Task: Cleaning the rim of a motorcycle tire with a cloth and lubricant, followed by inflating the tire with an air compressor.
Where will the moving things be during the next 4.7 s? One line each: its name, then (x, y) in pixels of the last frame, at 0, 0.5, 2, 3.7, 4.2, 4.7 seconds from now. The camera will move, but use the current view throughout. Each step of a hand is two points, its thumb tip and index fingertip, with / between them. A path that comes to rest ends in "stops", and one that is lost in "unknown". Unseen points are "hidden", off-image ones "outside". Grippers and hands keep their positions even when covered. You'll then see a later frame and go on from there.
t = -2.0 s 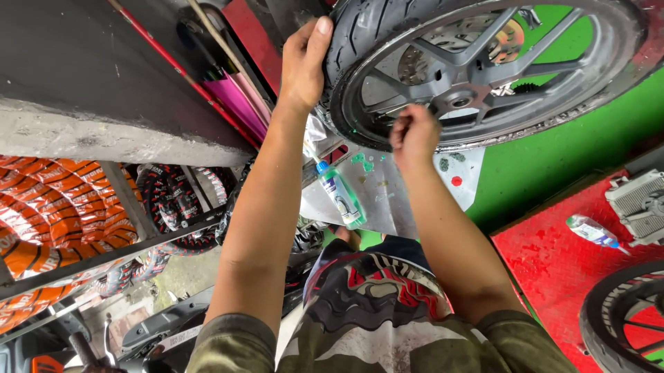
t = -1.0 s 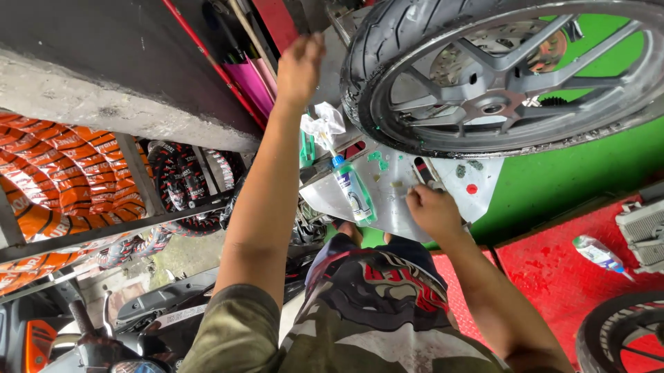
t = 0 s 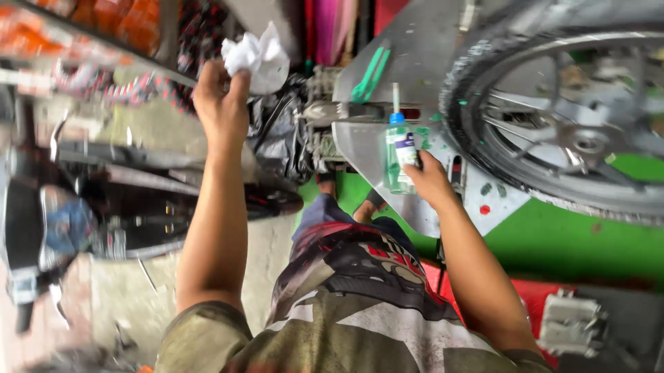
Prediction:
green sealant bottle with blue cap: (399, 155) (288, 198) hidden hidden hidden hidden
nearly empty sealant bottle with blue cap: (521, 316) (521, 316) (521, 316) (547, 285) (455, 246) (263, 193)
white cloth: (257, 57) (246, 254) (462, 262) hidden (266, 310) (267, 360)
left hand: (242, 78)/(235, 76) (233, 252)/(231, 257) (434, 236)/(433, 234) (452, 267)/(454, 272) (263, 300)/(278, 297) (262, 346)/(276, 342)
right hand: (402, 169)/(409, 157) (301, 206)/(303, 198) (412, 281)/(429, 264) (540, 281)/(550, 282) (443, 261)/(460, 246) (276, 208)/(303, 181)

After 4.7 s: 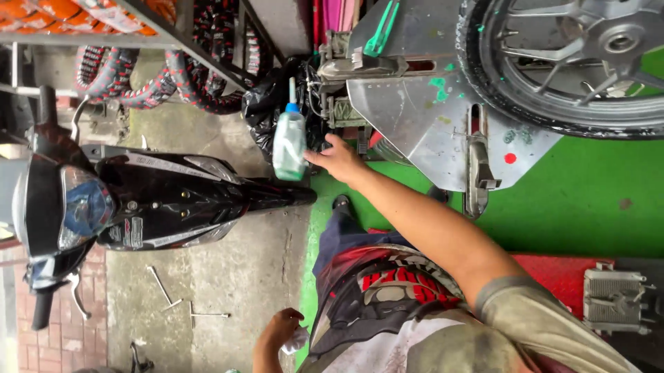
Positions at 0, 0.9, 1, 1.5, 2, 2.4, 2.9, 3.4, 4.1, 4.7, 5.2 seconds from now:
white cloth: (296, 340) (476, 203) (493, 208) (541, 193) (578, 225) (468, 200) (376, 197) (377, 187) (395, 183) (399, 181) (403, 179)
small red cap: (509, 159) (509, 159) (509, 159) (509, 159) (509, 159) (510, 162) (409, 118) (398, 114) stops
thin metal valve core tool: (453, 137) (453, 137) (453, 137) (453, 137) (453, 137) (453, 137) (453, 137) (453, 137) (453, 137) (458, 134) (470, 129)
left hand: (291, 322)/(304, 319) (482, 217)/(486, 188) (487, 223)/(494, 195) (530, 176)/(528, 177) (568, 224)/(582, 221) (458, 189)/(465, 193) (355, 187)/(358, 198) (361, 179)/(355, 171) (381, 167)/(379, 158) (387, 165)/(388, 157) (388, 159)/(390, 153)
right hand: (304, 152)/(328, 135) (476, 210)/(482, 197) (501, 217)/(509, 200) (576, 198)/(567, 198) (593, 211)/(594, 205) (521, 163)/(528, 157) (417, 117)/(420, 114) (449, 144)/(454, 143) (476, 126)/(478, 126) (464, 117)/(470, 119) (474, 112)/(472, 115)

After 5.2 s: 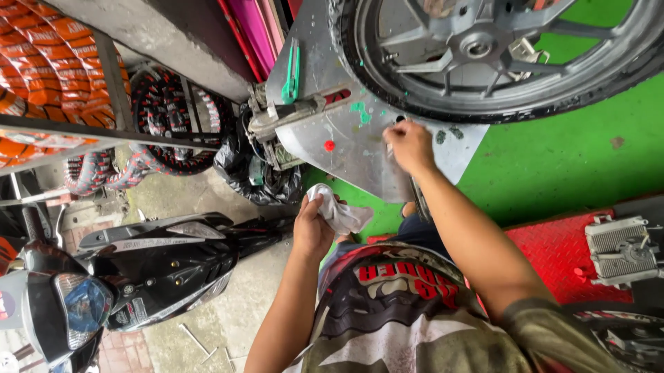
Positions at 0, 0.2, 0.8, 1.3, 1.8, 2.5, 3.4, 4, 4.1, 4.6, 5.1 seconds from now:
white cloth: (339, 211) (368, 183) (380, 144) outside hidden hidden hidden hidden hidden hidden hidden
thin metal valve core tool: (389, 147) (367, 155) (415, 79) (403, 52) (401, 55) (390, 54) (393, 57) (413, 52) (410, 53) (394, 56) (406, 56)
left hand: (320, 198)/(320, 192) (352, 164)/(366, 163) (383, 126)/(377, 134) outside outside outside outside outside outside outside outside
right hand: (385, 132)/(387, 133) (369, 162)/(366, 159) (434, 63)/(431, 66) (428, 50)/(430, 47) (427, 49)/(430, 47) (399, 52)/(392, 50) (402, 52)/(395, 58) (431, 50)/(422, 58) (395, 58)/(389, 67) (400, 48)/(388, 63) (425, 49)/(418, 57)

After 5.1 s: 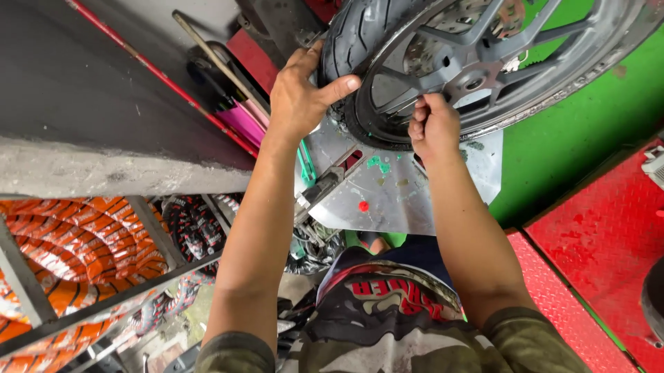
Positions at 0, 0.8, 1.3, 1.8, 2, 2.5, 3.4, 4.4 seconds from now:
white cloth: hidden (311, 92) (414, 200) (502, 226) (534, 236) (612, 256) (637, 128) (460, 124)
thin metal valve core tool: (406, 107) (384, 195) (387, 190) (389, 185) stops
left hand: (356, 80)/(319, 41) (346, 83)/(312, 41) (409, 193)/(398, 168) (470, 198)/(470, 214) (501, 202)/(491, 201) (576, 235)/(567, 216) (589, 152)/(581, 151) (413, 109)/(428, 98)
right hand: (424, 99)/(421, 107) (386, 198)/(395, 206) (416, 199)/(413, 198) (621, 119)/(598, 117) (612, 9)/outside (527, 23)/(500, 28) outside outside

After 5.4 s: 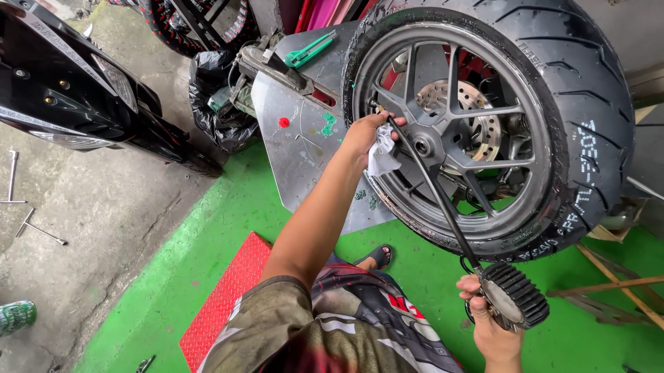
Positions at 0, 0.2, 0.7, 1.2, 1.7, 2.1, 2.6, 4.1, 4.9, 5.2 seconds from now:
white cloth: (382, 153) (381, 154) (379, 153) (379, 155) (377, 155) (374, 156) (356, 175) (361, 147) (348, 187) (380, 190)
tire inflator with black gauge and hose: (511, 295) (511, 297) (501, 300) (496, 302) (491, 302) (484, 302) (473, 298) (456, 281) (459, 291) (540, 308)
left hand: (387, 112)/(392, 116) (387, 114)/(390, 117) (386, 114)/(390, 116) (388, 113)/(389, 117) (387, 114)/(388, 118) (381, 117)/(388, 122) (363, 137)/(368, 143) (361, 96)/(370, 100) (354, 144)/(362, 150) (385, 149)/(392, 155)
right hand: (477, 300)/(465, 289) (475, 299)/(465, 293) (465, 302)/(460, 299) (464, 305)/(458, 301) (459, 306)/(454, 301) (452, 306)/(451, 299) (442, 307)/(448, 293) (431, 292)/(452, 291) (438, 303)/(455, 299) (502, 305)/(493, 309)

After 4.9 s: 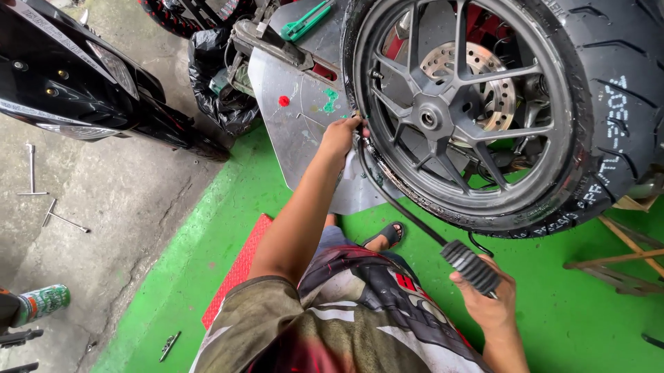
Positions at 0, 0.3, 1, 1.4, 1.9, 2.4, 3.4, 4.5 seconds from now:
white cloth: (354, 164) (388, 166) (366, 162) (363, 161) (366, 152) (377, 158) (342, 146) (391, 133)
tire inflator with black gauge and hose: (471, 267) (558, 283) (482, 273) (488, 272) (480, 268) (483, 272) (455, 265) (516, 270)
left hand: (358, 118)/(367, 124) (391, 122)/(399, 128) (358, 112)/(362, 122) (360, 115)/(365, 123) (364, 97)/(368, 107) (385, 109)/(387, 118) (356, 93)/(358, 103) (389, 85)/(388, 94)
right hand: (449, 280)/(467, 275) (517, 281)/(508, 285) (460, 288)/(479, 287) (467, 285)/(483, 282) (459, 280)/(477, 277) (459, 283)/(478, 281) (446, 268)/(455, 267) (482, 273)/(487, 262)

